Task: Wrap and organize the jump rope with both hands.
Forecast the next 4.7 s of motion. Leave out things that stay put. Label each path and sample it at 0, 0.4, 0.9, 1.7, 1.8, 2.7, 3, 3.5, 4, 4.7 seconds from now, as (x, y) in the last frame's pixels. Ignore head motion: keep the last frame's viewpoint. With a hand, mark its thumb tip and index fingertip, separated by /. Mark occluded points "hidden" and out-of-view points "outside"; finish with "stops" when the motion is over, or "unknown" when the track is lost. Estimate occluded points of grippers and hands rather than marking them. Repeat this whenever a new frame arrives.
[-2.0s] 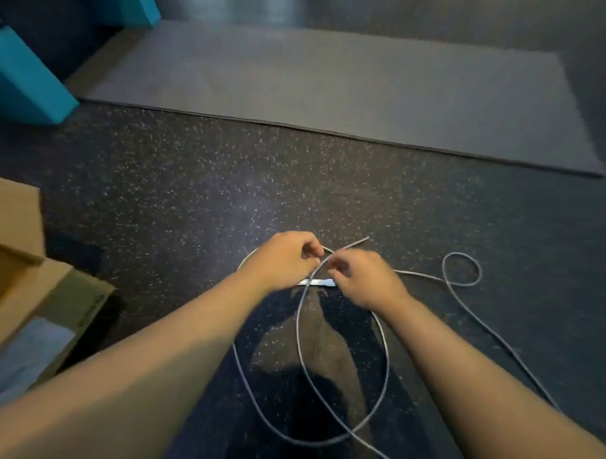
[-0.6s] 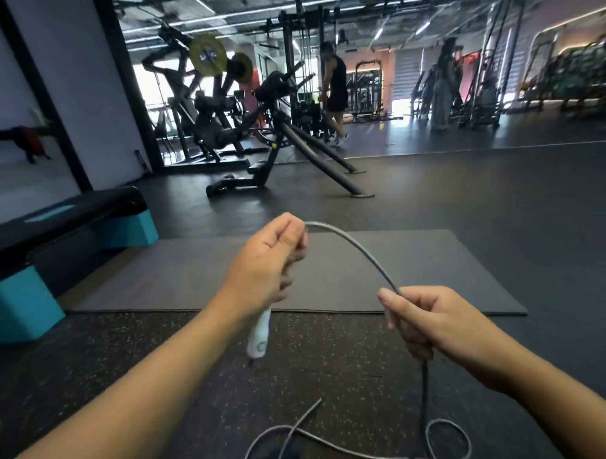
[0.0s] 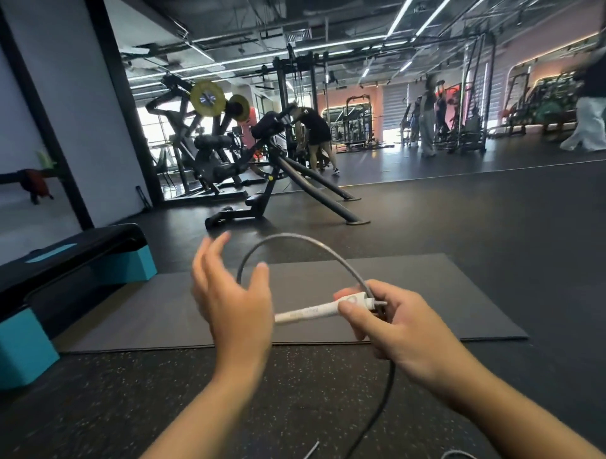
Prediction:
gray jump rope with white handle: (327, 305) (349, 340) (372, 315) (350, 246) (367, 221) (359, 250) (381, 304) (410, 304) (410, 307) (305, 272)
left hand: (259, 260)/(241, 238) (392, 294)/(364, 304) (361, 248)/(358, 273) (306, 220)/(297, 259) (302, 210)/(308, 244) (343, 235)/(291, 226) (421, 245)/(400, 227) (433, 252)/(434, 230) (396, 255)/(382, 239) (290, 272)/(268, 267)
right hand: (342, 306)/(334, 306) (359, 312)/(369, 283) (366, 300)/(362, 304) (446, 259)/(474, 294) (440, 248)/(430, 279) (401, 247)/(397, 271) (402, 246)/(410, 274) (424, 213)/(424, 221) (395, 272)/(397, 253) (476, 216)/(532, 229)

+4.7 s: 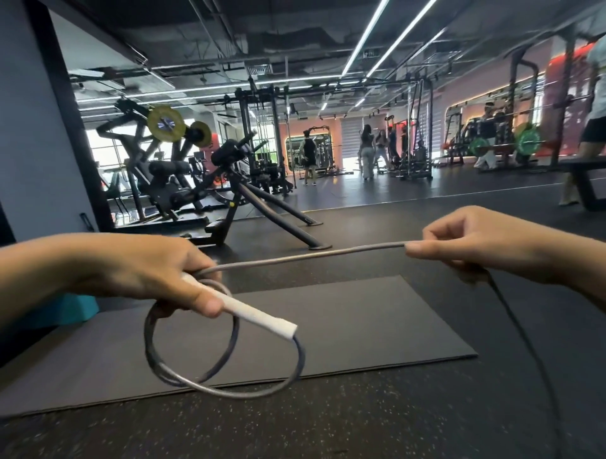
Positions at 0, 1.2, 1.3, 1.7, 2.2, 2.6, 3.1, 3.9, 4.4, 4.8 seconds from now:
gray jump rope with white handle: (241, 317) (308, 227) (311, 241) (334, 310) (335, 332) (310, 313) (278, 293) (317, 212) (320, 286) (323, 298)
left hand: (222, 319)/(203, 312) (314, 242)/(280, 256) (276, 254)/(207, 235) (345, 241)/(325, 253) (384, 246)/(352, 252) (323, 234)/(310, 247) (261, 227)/(271, 252) (295, 235)/(299, 239) (337, 235)/(327, 203) (346, 214)/(312, 252)
right hand: (408, 252)/(456, 262) (325, 235)/(331, 255) (324, 238)/(347, 260) (322, 265)/(351, 273) (327, 281)/(315, 243) (352, 279)/(362, 282) (415, 229)/(420, 249) (329, 194)/(338, 244) (317, 241)/(366, 253) (339, 260)/(350, 275)

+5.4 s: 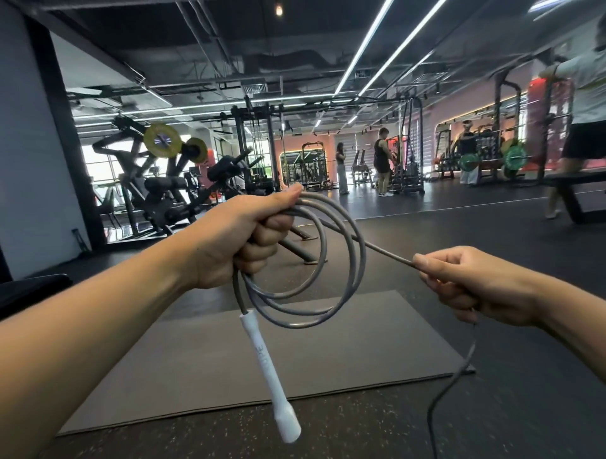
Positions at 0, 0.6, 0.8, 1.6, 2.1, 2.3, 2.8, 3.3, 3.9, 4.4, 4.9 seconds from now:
gray jump rope with white handle: (303, 279) (294, 202) (309, 224) (333, 322) (338, 322) (347, 340) (242, 340) (277, 190) (321, 203) (362, 315) (349, 318)
left hand: (298, 182)/(266, 218) (219, 169)/(241, 192) (241, 187)/(263, 217) (320, 267)/(347, 236) (329, 300)/(330, 287) (341, 300)/(339, 304) (271, 291)/(234, 307) (243, 178)/(253, 203) (322, 226)/(352, 228) (343, 277)/(373, 187) (334, 287)/(335, 282)
right hand: (412, 262)/(444, 285) (300, 312)/(301, 271) (333, 206)/(314, 222) (319, 290)/(330, 292) (326, 288)/(338, 295) (338, 305)/(353, 303) (390, 256)/(430, 267) (336, 296)/(328, 289) (317, 224)/(316, 239) (329, 267)/(340, 272) (337, 287)/(346, 288)

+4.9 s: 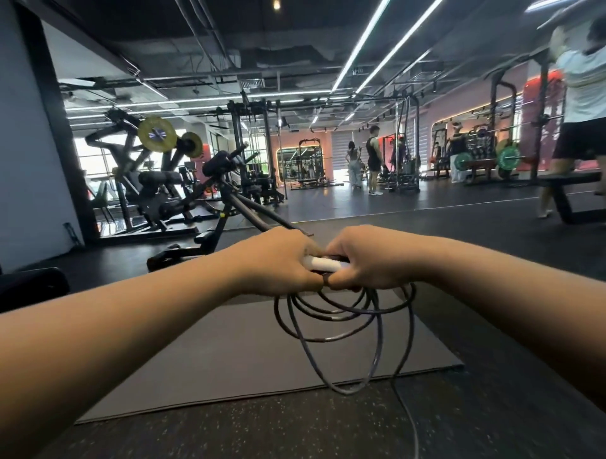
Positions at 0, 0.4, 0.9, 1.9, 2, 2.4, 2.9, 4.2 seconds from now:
gray jump rope with white handle: (336, 310) (330, 326) (330, 348) (291, 192) (284, 188) (310, 188) (346, 273) (347, 333)
left hand: (323, 280)/(324, 275) (329, 300)/(322, 299) (331, 307)/(316, 312) (259, 191)/(277, 209) (262, 186)/(295, 200) (308, 216)/(340, 219) (315, 260)/(332, 173) (326, 280)/(331, 274)
right hand: (326, 280)/(334, 281) (328, 296)/(334, 295) (330, 310)/(338, 300) (325, 270)/(311, 264) (308, 259)/(293, 247) (308, 216)/(311, 220) (316, 243)/(333, 256) (330, 287)/(343, 290)

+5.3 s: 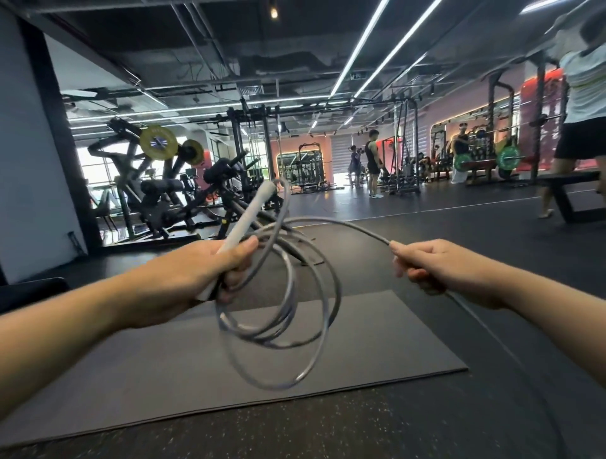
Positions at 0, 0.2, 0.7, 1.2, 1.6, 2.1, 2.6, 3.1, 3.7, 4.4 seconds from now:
gray jump rope with white handle: (276, 289) (312, 226) (321, 196) (319, 216) (316, 243) (332, 289) (317, 316) (331, 311) (321, 343) (239, 329)
left hand: (262, 239)/(247, 266) (275, 202)/(283, 227) (293, 206)/(321, 218) (310, 237)/(305, 235) (308, 222)/(317, 230) (307, 240)/(294, 172) (349, 248)/(343, 253) (312, 273)/(320, 255) (334, 321)/(322, 314) (262, 319)/(234, 309)
right hand: (386, 248)/(394, 277) (348, 283)/(335, 278) (301, 232)/(306, 222) (325, 218)/(326, 236) (333, 195)/(333, 227) (301, 253)/(328, 269) (302, 293)/(316, 288) (317, 287)/(341, 296) (318, 338)/(311, 318) (381, 254)/(421, 259)

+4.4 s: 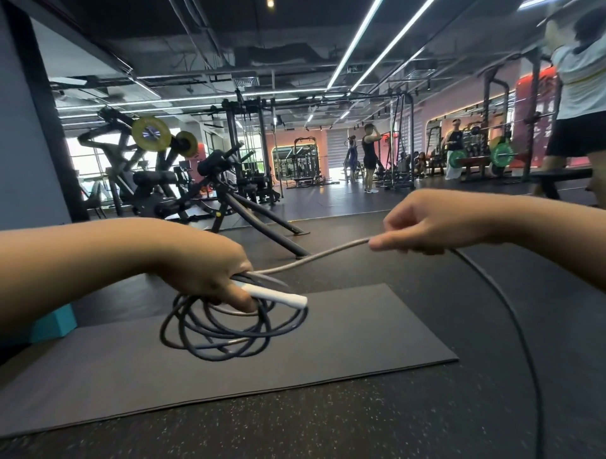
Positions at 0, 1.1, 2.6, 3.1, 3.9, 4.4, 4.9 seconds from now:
gray jump rope with white handle: (232, 317) (323, 180) (328, 319) (312, 309) (258, 251) (302, 192) (317, 171)
left hand: (256, 307)/(228, 298) (292, 179)/(331, 193) (322, 274)/(312, 269) (301, 282)/(303, 276) (244, 244)/(236, 250) (294, 201)/(308, 217) (307, 198)/(333, 202)
right hand: (376, 243)/(415, 248) (313, 211)/(313, 202) (325, 288)/(333, 281) (306, 279)/(300, 252) (377, 212)/(414, 231) (335, 251)/(309, 227) (312, 204)/(310, 202)

